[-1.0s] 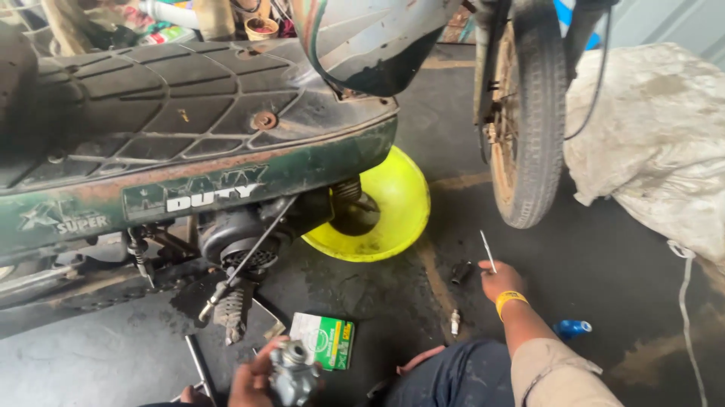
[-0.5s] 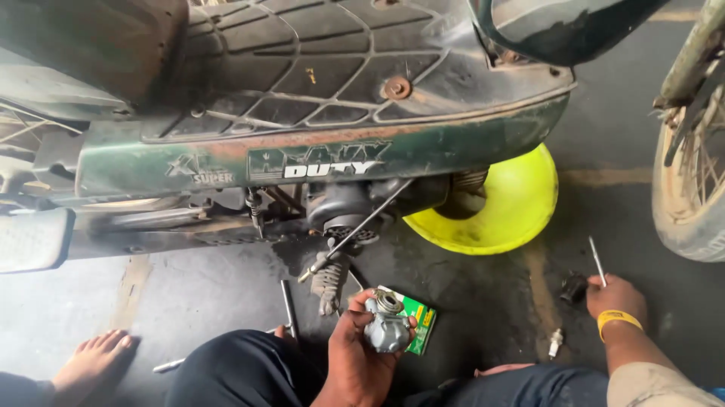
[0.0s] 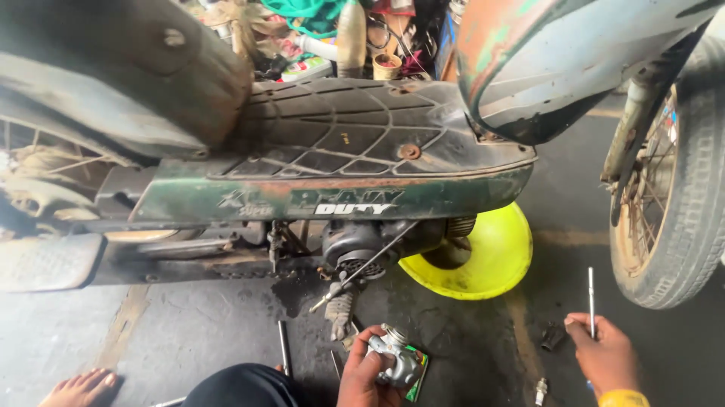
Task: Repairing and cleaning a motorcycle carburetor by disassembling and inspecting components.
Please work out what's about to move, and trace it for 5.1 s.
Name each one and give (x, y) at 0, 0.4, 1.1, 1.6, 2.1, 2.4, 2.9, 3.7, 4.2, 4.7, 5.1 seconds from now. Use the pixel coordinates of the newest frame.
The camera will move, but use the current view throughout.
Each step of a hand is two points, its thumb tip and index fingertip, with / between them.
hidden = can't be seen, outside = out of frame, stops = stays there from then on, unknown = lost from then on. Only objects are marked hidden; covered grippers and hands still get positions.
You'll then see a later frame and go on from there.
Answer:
silver metal carburetor: (394, 356) (396, 367) (397, 369) (398, 375) (394, 380) (371, 363) (365, 351) (368, 352) stops
blue-handled screwdriver: (592, 322) (482, 359) (453, 374) (454, 381) (438, 369) (454, 371) (467, 397) (462, 396) (453, 391) stops
left hand: (383, 354)/(383, 328) (391, 366)/(388, 335) (395, 371)/(392, 346) (399, 381)/(396, 351) (395, 372)/(392, 348) (365, 356)/(363, 331) (377, 357)/(355, 328) (396, 367)/(362, 323) (396, 366)/(364, 325) (394, 371)/(365, 327) (399, 374)/(369, 328)
right hand: (567, 322)/(567, 318) (459, 366)/(453, 352) (423, 391)/(420, 381) (428, 394)/(427, 387) (429, 382)/(426, 377) outside/(459, 378) outside/(487, 396) outside/(482, 397) outside/(470, 400) (475, 404)/outside outside/(467, 404)

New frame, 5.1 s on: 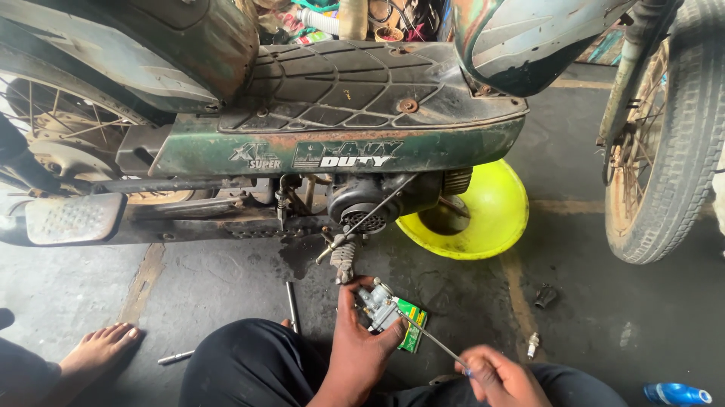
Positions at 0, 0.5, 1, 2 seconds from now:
right hand: (469, 369)/(466, 362) (460, 377)/(470, 367) (466, 367)/(466, 378) (458, 376)/(468, 367)

